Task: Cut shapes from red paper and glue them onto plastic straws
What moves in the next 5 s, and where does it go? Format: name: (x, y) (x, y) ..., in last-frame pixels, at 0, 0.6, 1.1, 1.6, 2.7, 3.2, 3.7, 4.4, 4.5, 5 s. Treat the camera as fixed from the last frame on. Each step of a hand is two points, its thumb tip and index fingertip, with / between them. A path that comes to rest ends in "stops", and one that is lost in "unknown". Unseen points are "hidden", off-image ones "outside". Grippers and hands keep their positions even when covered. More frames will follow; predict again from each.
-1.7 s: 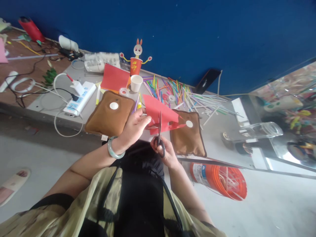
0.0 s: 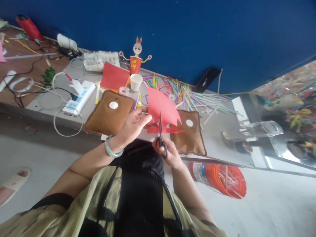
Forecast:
red paper sheet with cut-out holes: (162, 110) (162, 110) (161, 109) (159, 110) (157, 109) (155, 108) (155, 107) (157, 104) (158, 104) (158, 108)
black-handled scissors: (161, 137) (160, 139) (159, 139) (159, 139) (159, 139) (159, 138) (158, 138) (159, 135) (158, 133) (155, 131)
left hand: (153, 115)/(152, 114) (155, 117)/(152, 120) (156, 119)/(152, 121) (155, 120)/(151, 123) (153, 121)/(152, 122) (153, 121)/(153, 121) (154, 120)/(153, 120) (155, 118)/(154, 117) (154, 117)/(154, 116) (153, 112)/(152, 112)
right hand: (160, 148)/(156, 148) (160, 151)/(157, 149) (158, 151)/(154, 149) (158, 151)/(154, 149) (158, 150)/(155, 150) (159, 150)/(155, 150) (159, 150)/(155, 149) (159, 145)/(155, 147) (159, 143)/(155, 146) (158, 137)/(152, 142)

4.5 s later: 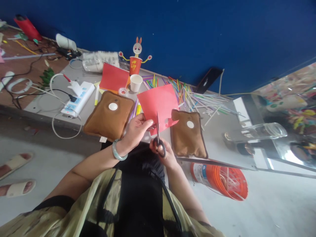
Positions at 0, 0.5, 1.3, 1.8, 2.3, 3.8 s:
red paper sheet with cut-out holes: (158, 106) (158, 110) (159, 135) (160, 131) (165, 131) (163, 126)
black-handled scissors: (158, 136) (155, 134) (179, 114) (174, 112) (178, 112) (179, 113)
left hand: (155, 119)/(154, 118) (153, 114)/(152, 114) (155, 129)/(158, 128) (154, 129)/(153, 129) (156, 130)/(153, 130) (157, 131)/(155, 130)
right hand: (159, 147)/(155, 149) (158, 140)/(152, 144) (170, 124)/(170, 118) (167, 124)/(174, 117) (172, 124)/(180, 118) (170, 118)/(181, 116)

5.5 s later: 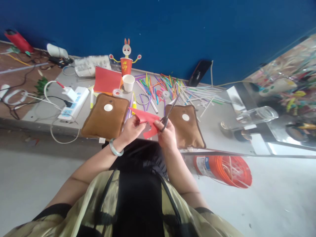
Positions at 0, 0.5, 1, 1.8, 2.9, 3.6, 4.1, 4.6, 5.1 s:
red paper sheet with cut-out holes: (149, 122) (149, 137) (151, 135) (154, 133) (173, 149) (171, 151) (166, 152) (164, 151) (168, 152)
black-handled scissors: (167, 117) (162, 114) (169, 111) (179, 111) (195, 138) (191, 141) (186, 141) (184, 140) (187, 141)
left hand: (146, 122)/(147, 120) (146, 134)/(147, 132) (148, 131)/(146, 129) (152, 130)/(148, 129) (150, 116)/(150, 118) (137, 110)/(137, 111) (136, 109)/(136, 110) (136, 109)/(135, 111) (139, 97)/(138, 98)
right hand: (155, 121)/(160, 123) (157, 127)/(156, 120) (157, 124)/(164, 119) (164, 121)/(172, 119) (181, 143)/(189, 143) (178, 146)/(187, 147) (174, 146)/(184, 147) stops

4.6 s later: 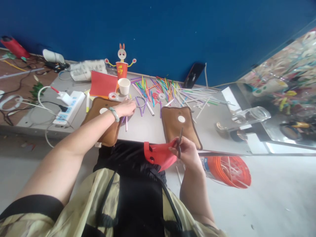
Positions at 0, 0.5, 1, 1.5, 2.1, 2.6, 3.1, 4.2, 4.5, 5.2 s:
red paper sheet with cut-out holes: (160, 154) (163, 155) (160, 153) (160, 154) (160, 154) (161, 154) (157, 145) (152, 134) (151, 132) (146, 127)
black-handled scissors: (179, 142) (182, 143) (179, 142) (179, 142) (178, 143) (178, 143) (173, 132) (166, 126) (160, 122) (147, 118)
left hand: (132, 111)/(132, 114) (135, 100)/(134, 101) (133, 110)/(132, 112) (134, 110)/(132, 111) (133, 109)/(132, 110) (133, 108)/(132, 110) (144, 118)/(144, 117) (144, 135)/(145, 133) (135, 125)/(138, 121) (137, 137)/(141, 131)
right hand: (168, 148)/(177, 149) (170, 149)/(179, 149) (168, 146)/(177, 147) (169, 146)/(176, 147) (168, 148)/(177, 148) (168, 147)/(177, 148) (164, 135)/(173, 136) (162, 131)/(169, 132) (160, 127)/(166, 127) (149, 120)/(154, 119)

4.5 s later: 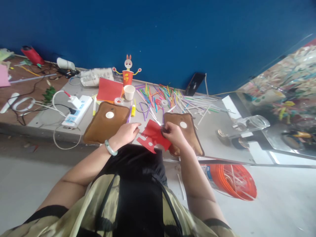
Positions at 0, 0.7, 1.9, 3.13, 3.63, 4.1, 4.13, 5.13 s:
red paper sheet with cut-out holes: (154, 136) (149, 131) (147, 128) (151, 128) stops
black-handled scissors: (162, 126) (150, 123) (155, 114) (160, 118) stops
white marker with pink end: (172, 109) (172, 109) (172, 109) (172, 109) (171, 110) (171, 112) (170, 112) (174, 125)
left hand: (139, 129)/(142, 125) (140, 141)/(144, 135) (143, 149)/(146, 134) (137, 151)/(145, 137) (148, 144)/(148, 137) (148, 133)/(145, 134) (148, 133)/(146, 134) (136, 143)/(142, 133)
right hand: (163, 131)/(169, 132) (152, 124)/(157, 123) (152, 122)/(154, 121) (171, 123)/(172, 124) (174, 108)/(172, 110) (175, 109)/(174, 110) (175, 109)/(174, 110) (169, 124)/(166, 118)

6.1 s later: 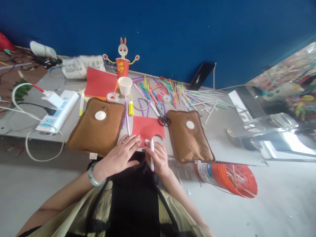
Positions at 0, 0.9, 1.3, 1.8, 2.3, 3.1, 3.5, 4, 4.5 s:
red paper sheet with cut-out holes: (148, 130) (146, 131) (148, 128) (144, 132) (140, 128) (142, 130) (142, 127) (137, 129) (137, 128)
white marker with pink end: (152, 155) (156, 160) (155, 152) (152, 157) (154, 148) (166, 151) (163, 147) (156, 143) (169, 147)
left hand: (138, 160)/(143, 143) (134, 159)/(138, 150) (137, 161)/(142, 149) (137, 166)/(142, 155) (139, 163)/(145, 146) (140, 153)/(146, 150) (143, 156)/(147, 146) (149, 164)/(151, 148) (147, 164)/(148, 143)
right hand: (148, 153)/(144, 148) (154, 157)/(150, 150) (153, 153)/(149, 143) (150, 156)/(144, 148) (151, 149)/(144, 141) (160, 146)/(158, 143) (158, 145)/(154, 139) (156, 147)/(148, 135) (162, 142)/(160, 139)

